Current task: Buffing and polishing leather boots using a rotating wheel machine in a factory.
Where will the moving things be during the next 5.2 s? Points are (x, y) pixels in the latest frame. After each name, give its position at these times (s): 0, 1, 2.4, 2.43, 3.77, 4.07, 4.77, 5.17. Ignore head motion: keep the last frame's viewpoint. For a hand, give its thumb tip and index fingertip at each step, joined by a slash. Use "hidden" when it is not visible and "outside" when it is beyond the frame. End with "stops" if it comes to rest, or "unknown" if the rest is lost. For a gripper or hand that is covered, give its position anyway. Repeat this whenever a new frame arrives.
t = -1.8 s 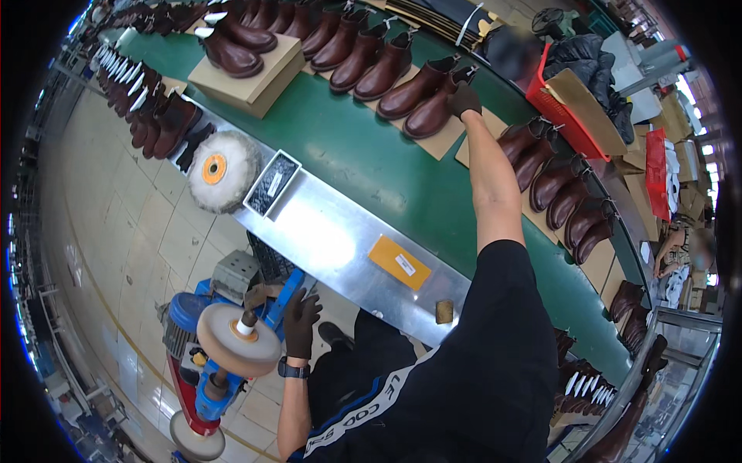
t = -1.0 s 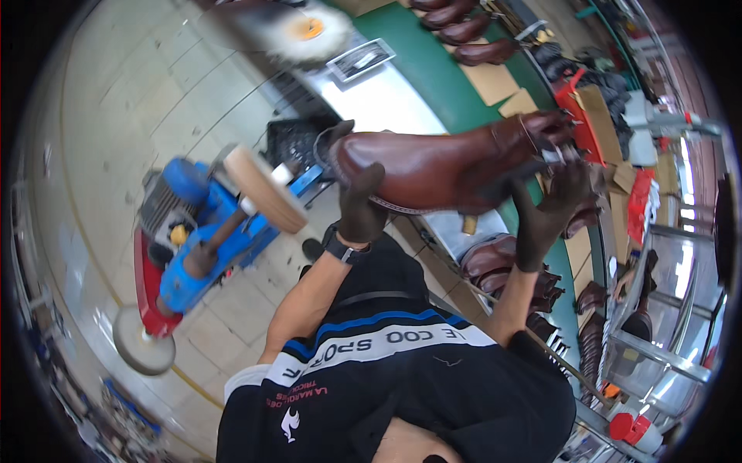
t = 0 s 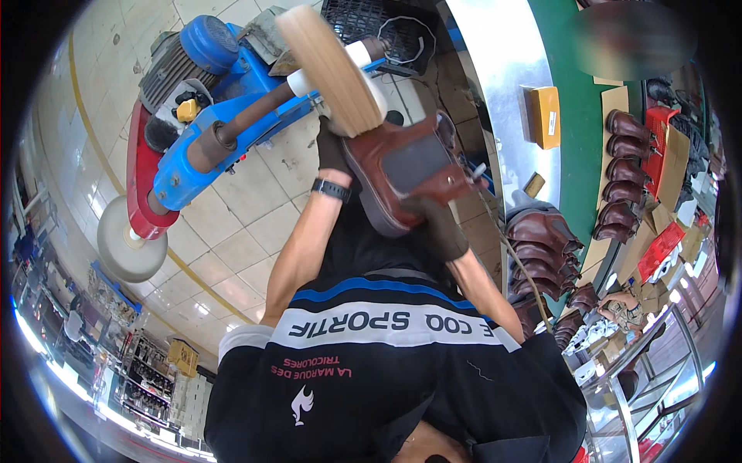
brown leather ankle boot: (406, 171) (401, 187) (349, 173) (347, 172) (372, 216) (390, 188) (404, 186) (412, 195)
left hand: (327, 114)/(356, 106) (346, 134)/(369, 127) (341, 137)/(377, 128) (340, 136)/(374, 126) unknown
right hand: (410, 211)/(402, 200) (416, 236)/(424, 177) (371, 207)/(370, 155) (370, 201)/(368, 152) (396, 274)/(389, 215) (402, 261)/(418, 190) (408, 235)/(407, 230) (424, 244)/(419, 237)

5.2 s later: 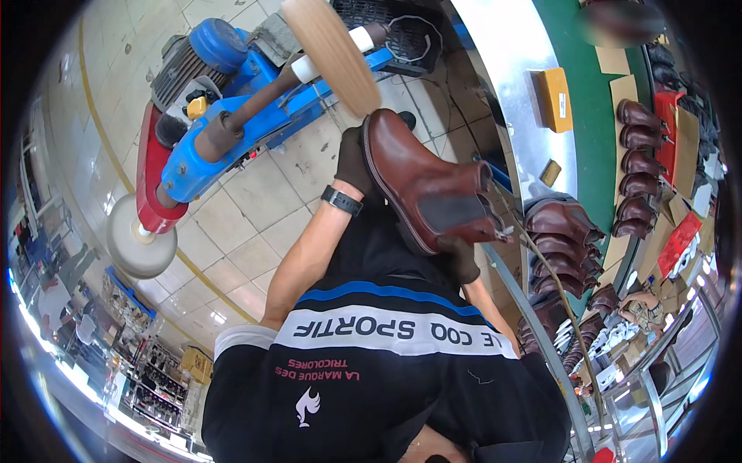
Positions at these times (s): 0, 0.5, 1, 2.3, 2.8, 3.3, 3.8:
brown leather ankle boot: (427, 185) (439, 181) (410, 181) (381, 151) (373, 140) (360, 132) (455, 212)
left hand: (394, 139)/(395, 129) (351, 159)/(377, 160) (380, 218)/(393, 176) (302, 148)/(305, 142) (289, 115)/(292, 115) (336, 78)/(340, 62) (546, 175)/(550, 154)
right hand: (441, 237)/(436, 230) (500, 188)/(482, 177) (465, 172)/(449, 153) (441, 130)/(424, 139) (436, 132)/(412, 137) (420, 158)/(389, 154) (460, 197)/(431, 171)

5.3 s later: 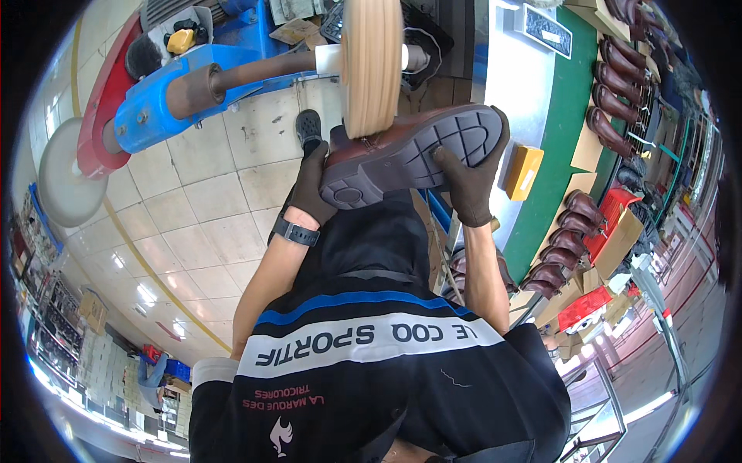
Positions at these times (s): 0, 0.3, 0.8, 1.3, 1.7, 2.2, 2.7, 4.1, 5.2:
brown leather ankle boot: (412, 154) (419, 193) (392, 174) (402, 166) (411, 171) (419, 180) (394, 206) (390, 196) (428, 214)
left hand: (332, 148)/(351, 143) (335, 160)/(355, 155) (307, 130)/(336, 134) (315, 117)/(343, 125) (316, 118)/(361, 138) (341, 130)/(372, 136) (352, 146)/(384, 148) (331, 111)/(368, 129) (370, 265)/(392, 195)
right hand: (437, 155)/(489, 113) (472, 226)/(519, 178) (446, 203)/(467, 164) (461, 200)/(481, 165) (465, 207)/(487, 176) (473, 220)/(493, 196) (434, 266)/(444, 223) (378, 262)/(393, 223) (414, 264)/(428, 222)

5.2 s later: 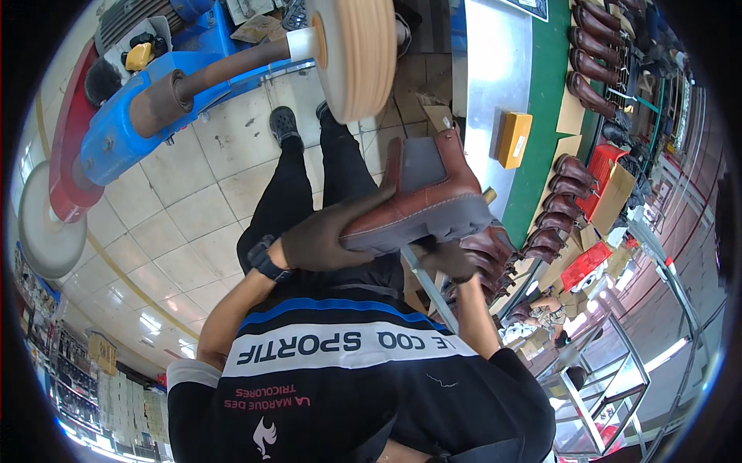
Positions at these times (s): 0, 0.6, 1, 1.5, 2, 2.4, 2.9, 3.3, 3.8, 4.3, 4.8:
brown leather ankle boot: (423, 197) (320, 179) (351, 212) (377, 202) (383, 181) (320, 166) (329, 166) (346, 164) (344, 168) (381, 230) (364, 191)
left hand: (372, 259)/(385, 183) (300, 209)/(294, 165) (347, 228)/(340, 189) (381, 234)/(370, 164) (341, 225)/(333, 175) (275, 208)/(262, 167) (281, 206)/(266, 157) (285, 215)/(272, 160) (290, 216)/(275, 164) (308, 268)/(334, 227) (269, 139)/(310, 129)
right hand: (416, 250)/(422, 205) (353, 157)/(354, 126) (346, 165)/(343, 153) (387, 169)/(398, 119) (423, 181)/(429, 137) (358, 166)/(370, 121) (372, 170)/(388, 122) (391, 178)/(414, 125) (390, 186)/(406, 137) (454, 245)/(426, 207) (383, 252)/(388, 220)

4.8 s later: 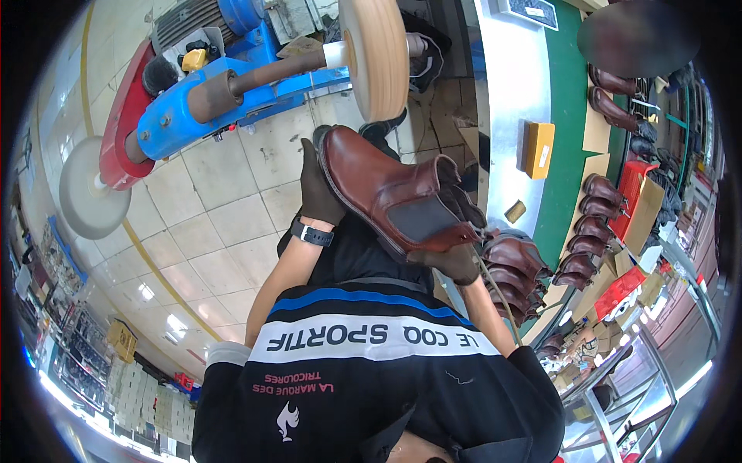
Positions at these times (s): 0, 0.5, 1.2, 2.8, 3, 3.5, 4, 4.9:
brown leather ankle boot: (394, 194) (409, 152) (383, 160) (539, 218) (569, 214) (569, 201) (431, 163) (561, 185)
left hand: (307, 142)/(344, 135) (357, 111)/(361, 101) (345, 115)/(362, 109) (478, 234)/(500, 174) (534, 237)/(542, 199) (566, 207)/(562, 192) (387, 139)/(387, 124) (550, 162)/(547, 167)
right hand: (411, 256)/(418, 226) (395, 177)/(389, 175) (389, 210)/(400, 156) (556, 215)/(570, 196) (579, 199)/(581, 181) (573, 194)/(573, 178) (452, 199)/(451, 161) (559, 194)/(575, 183)

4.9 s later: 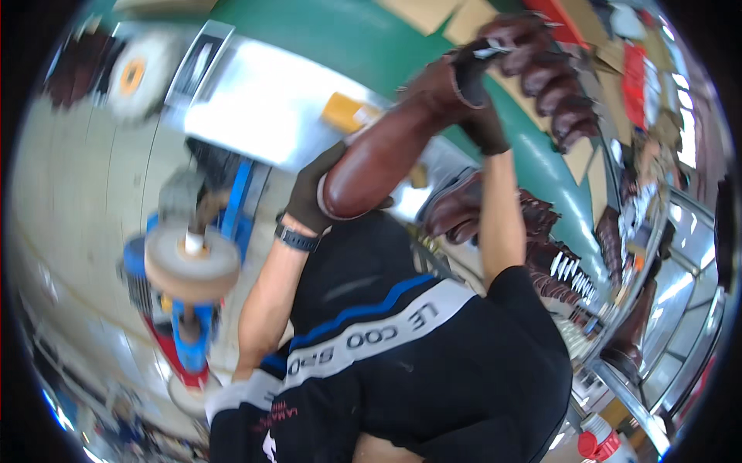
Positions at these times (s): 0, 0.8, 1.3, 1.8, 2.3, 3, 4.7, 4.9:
brown leather ankle boot: (400, 133) (480, 3) (471, 7) stops
brown leather ankle boot: outside outside outside (299, 244) (289, 314) (272, 236) (282, 288) (272, 269)
left hand: (343, 155)/(368, 138) (327, 163)/(323, 150) (263, 151)/(264, 139) (250, 249)/(274, 223) (242, 296)/(265, 275) (231, 221)/(233, 206) (253, 250)/(264, 233) (260, 244)/(264, 233)
right hand: (441, 111)/(447, 75) outside/(471, 5) outside (340, 222)/(310, 150) (346, 322)/(293, 296) (275, 252)/(272, 251) (308, 315)/(276, 281) (291, 309)/(259, 272)

